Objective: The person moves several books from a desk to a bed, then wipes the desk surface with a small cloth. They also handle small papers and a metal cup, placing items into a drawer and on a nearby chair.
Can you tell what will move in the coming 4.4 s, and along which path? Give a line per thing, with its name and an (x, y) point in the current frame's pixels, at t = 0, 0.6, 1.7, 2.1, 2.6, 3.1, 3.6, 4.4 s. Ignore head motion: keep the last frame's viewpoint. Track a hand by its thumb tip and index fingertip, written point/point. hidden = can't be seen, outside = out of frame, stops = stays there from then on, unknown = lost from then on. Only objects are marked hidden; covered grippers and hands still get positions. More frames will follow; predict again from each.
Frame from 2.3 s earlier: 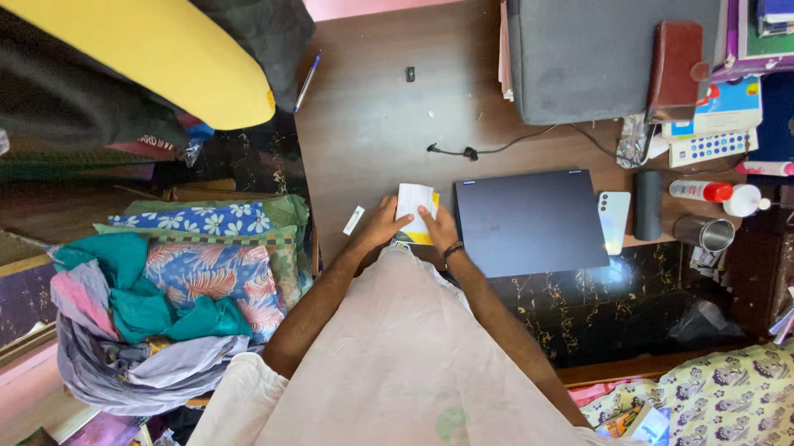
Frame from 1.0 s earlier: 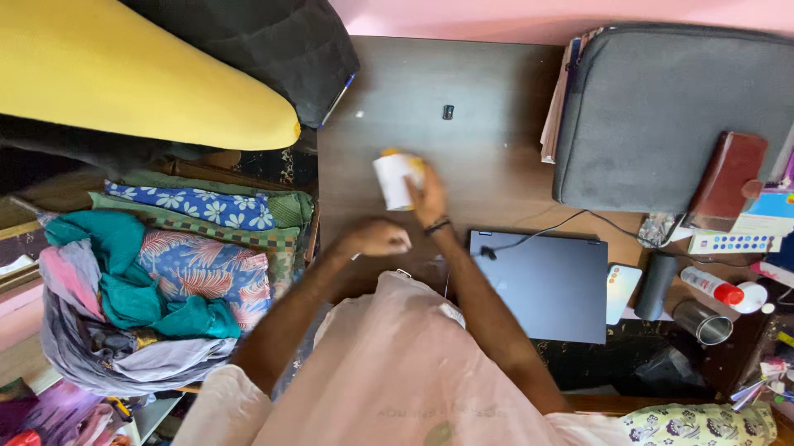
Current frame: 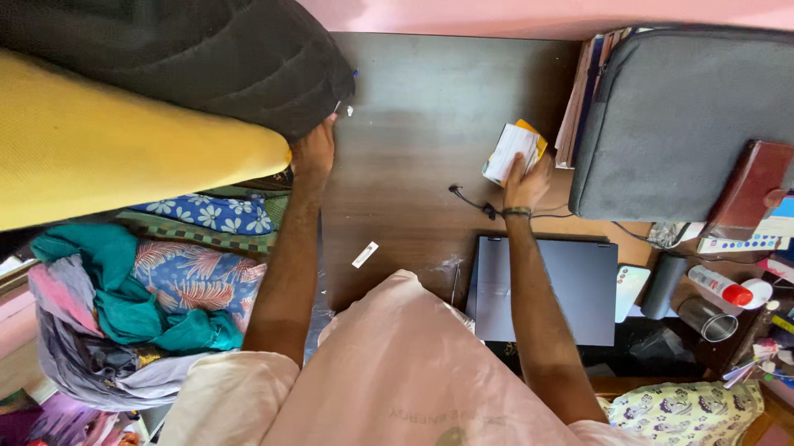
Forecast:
yellow and white paper bundle: (514, 152) (349, 174) (435, 98) (506, 72) (442, 174) (551, 261) (434, 209) (476, 244)
blue ballpoint pen: (344, 95) hidden hidden hidden hidden (351, 186) (344, 196) (330, 205)
small white label strip: (365, 254) (365, 254) (365, 254) (365, 254) (365, 254) (365, 254) (365, 254) (327, 283)
left hand: (332, 116)/(317, 113) (333, 153)/(325, 152) (313, 168)/(307, 158) (313, 162)/(305, 161) (322, 167)/(311, 168) (352, 194)/(335, 184) (334, 202)/(329, 177) (340, 288)/(326, 274)
right hand: (521, 153)/(539, 154) (365, 148)/(371, 134) (451, 100)/(461, 93) (514, 94)/(524, 85) (449, 179)/(465, 169) (552, 255)/(578, 254) (440, 213)/(457, 200) (474, 246)/(492, 240)

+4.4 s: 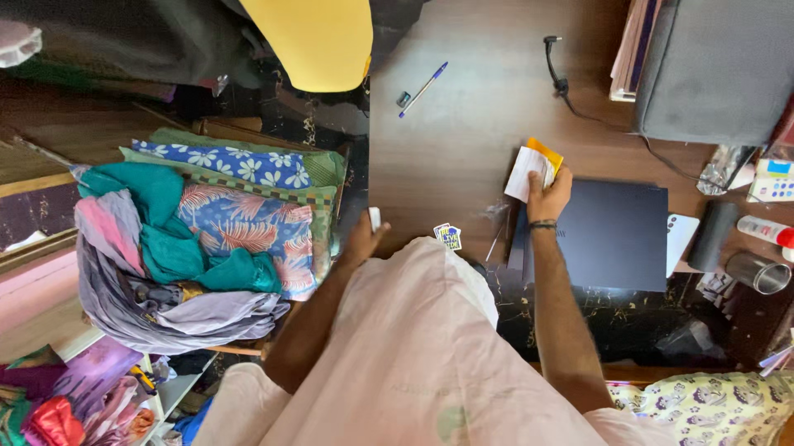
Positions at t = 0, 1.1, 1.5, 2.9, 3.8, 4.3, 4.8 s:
yellow and white paper bundle: (532, 171) (564, 182) (574, 184) (560, 181) (480, 160) (455, 222) (452, 180)
small white label strip: (375, 219) hidden hidden (479, 73) stops
bunch of colourful stickers: (448, 237) (441, 219) (438, 153) (436, 95) stops
thin pen refill: (495, 240) (495, 240) (495, 240) (501, 230) (408, 113) stops
left hand: (387, 225)/(372, 214) (434, 233)/(435, 212) (422, 168)/(419, 139) (468, 225)/(472, 222) (409, 146)/(398, 127) (373, 199)/(356, 179) (365, 213)/(348, 193)
right hand: (530, 172)/(549, 166) (561, 183)/(578, 181) (570, 186)/(589, 183) (557, 181)/(572, 179) (491, 152)/(486, 145) (467, 213)/(461, 209) (464, 186)/(470, 178)

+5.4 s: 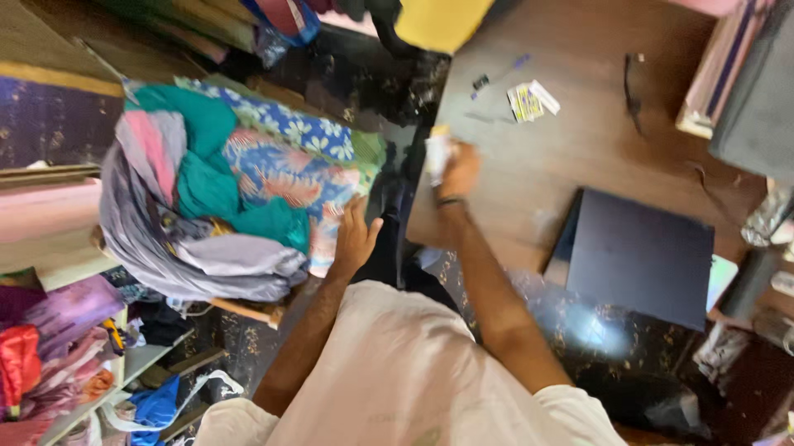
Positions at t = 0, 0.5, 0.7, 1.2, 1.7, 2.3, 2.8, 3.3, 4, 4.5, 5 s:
yellow and white paper bundle: (439, 155) (516, 189) (455, 214) (530, 185) (531, 196) (496, 231) (477, 195) (481, 209) (500, 205) stops
blue ballpoint pen: (501, 76) (501, 76) (501, 76) (501, 76) (501, 76) (501, 76) (501, 76) (501, 76) (501, 76) (618, 34) (576, 93)
small dark pencil sharpener: (480, 83) (480, 83) (480, 83) (480, 83) (480, 83) (480, 83) (480, 83) (480, 83) (480, 83) (523, 84) hidden
small white label strip: (545, 97) (545, 97) (545, 97) (545, 97) (545, 97) (545, 97) (545, 97) (545, 97) (545, 97) (596, 91) (594, 130)
bunch of colourful stickers: (525, 103) (525, 103) (525, 103) (525, 103) (525, 103) (525, 103) (525, 103) (525, 103) (545, 117) (512, 162) (512, 162)
thin pen refill: (489, 118) (489, 118) (489, 118) (489, 118) (489, 118) (489, 118) (489, 118) (489, 118) (520, 149) (484, 177) (484, 177)
left hand: (381, 218)/(364, 194) (384, 214)/(375, 189) (401, 214)/(393, 189) (391, 219)/(382, 196) (390, 221)/(381, 199) (418, 209)/(407, 186) (450, 196)/(440, 177) (455, 203)/(446, 184) (476, 163)/(477, 158) (480, 126)/(477, 105) (469, 138)/(477, 126)
right hand: (455, 152)/(458, 143) (519, 189)/(529, 185) (463, 226)/(468, 220) (528, 202)/(527, 188) (527, 197)/(529, 190) (490, 233)/(510, 219) (468, 197)/(486, 177) (482, 209)/(492, 193) (516, 148)/(513, 134) (534, 140)/(528, 122) (539, 154)/(548, 146)

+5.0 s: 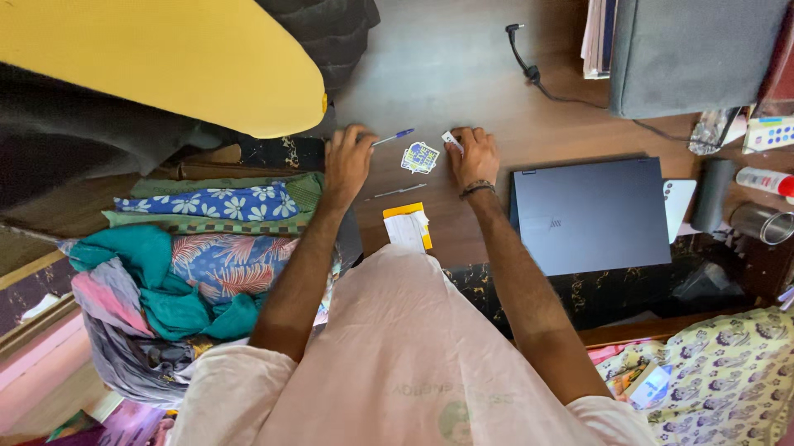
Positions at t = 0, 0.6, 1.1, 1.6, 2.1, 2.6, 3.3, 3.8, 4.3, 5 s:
blue ballpoint pen: (388, 139) (390, 166) (387, 176) (391, 190) (379, 188) stops
small dark pencil sharpener: hidden hidden hidden (367, 180) (372, 182) (375, 177) (367, 164) stops
small white label strip: (453, 141) (437, 166) (454, 160) (446, 149) (458, 180) (457, 184) (424, 199) stops
bunch of colourful stickers: (419, 157) (419, 157) (419, 157) (419, 157) (419, 157) (419, 157) (421, 158) (395, 146) stops
left hand: (373, 151)/(375, 139) (373, 178)/(376, 166) (367, 184)/(372, 174) (376, 198)/(381, 187) (380, 188)/(384, 165) (379, 184)/(379, 170) (399, 232)/(396, 201) (398, 245)/(396, 212) (378, 273)/(368, 241) (436, 347)/(439, 325)
right hand: (448, 146)/(454, 136) (441, 174)/(441, 163) (463, 168)/(462, 162) (450, 159)/(455, 153) (464, 190)/(466, 187) (458, 197)/(463, 185) (441, 172)/(440, 148) (452, 211)/(452, 189) (465, 309)/(474, 282) (477, 415)/(494, 403)

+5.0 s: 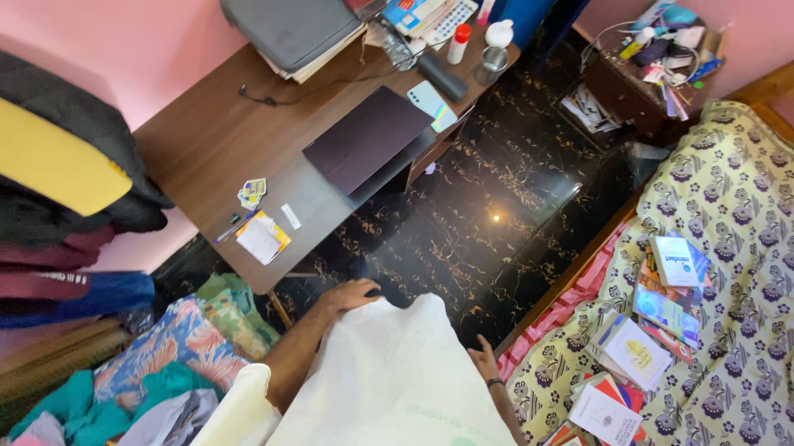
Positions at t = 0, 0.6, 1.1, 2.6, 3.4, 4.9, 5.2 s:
steel cup: (491, 64) (491, 64) (491, 64) (513, 38) (518, 41) (572, 352) (553, 402)
left hand: (380, 300)/(378, 286) (337, 263)/(343, 256) (388, 204)/(397, 195) (484, 109)/(478, 108) (493, 101)/(476, 95) (589, 357)/(580, 379) (571, 394)/(561, 415)
right hand: (465, 339)/(477, 322) (432, 280)/(436, 276) (457, 242)/(457, 237) (506, 78)/(514, 36) (512, 77)/(512, 41) (566, 333)/(536, 345) (550, 375)/(520, 389)

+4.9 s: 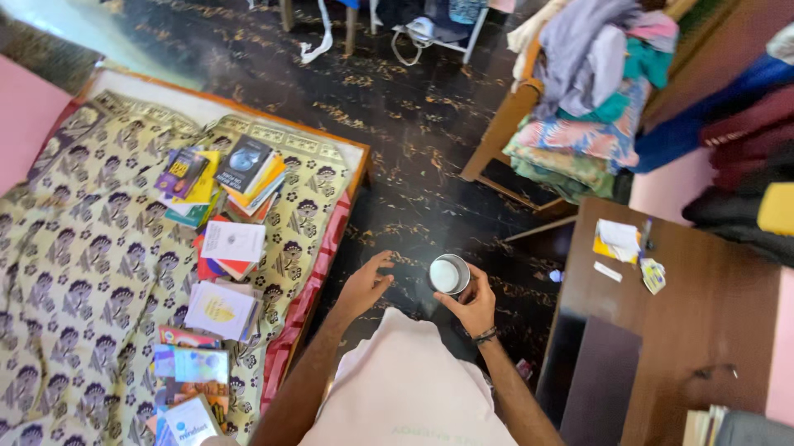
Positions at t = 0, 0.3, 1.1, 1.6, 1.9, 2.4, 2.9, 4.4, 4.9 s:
steel cup: (449, 275) (436, 182) outside outside outside outside outside outside outside
left hand: (392, 278)/(389, 250) (393, 231)/(390, 206) (405, 117)/(398, 106) (403, 22)/(398, 14) outside outside outside (708, 5)/outside (666, 66)/(680, 76)
right hand: (439, 292)/(464, 264) (426, 240)/(449, 212) (505, 65)/(531, 32) outside outside outside (643, 20)/(669, 16) (639, 58)/(662, 59) (620, 108)/(637, 119)

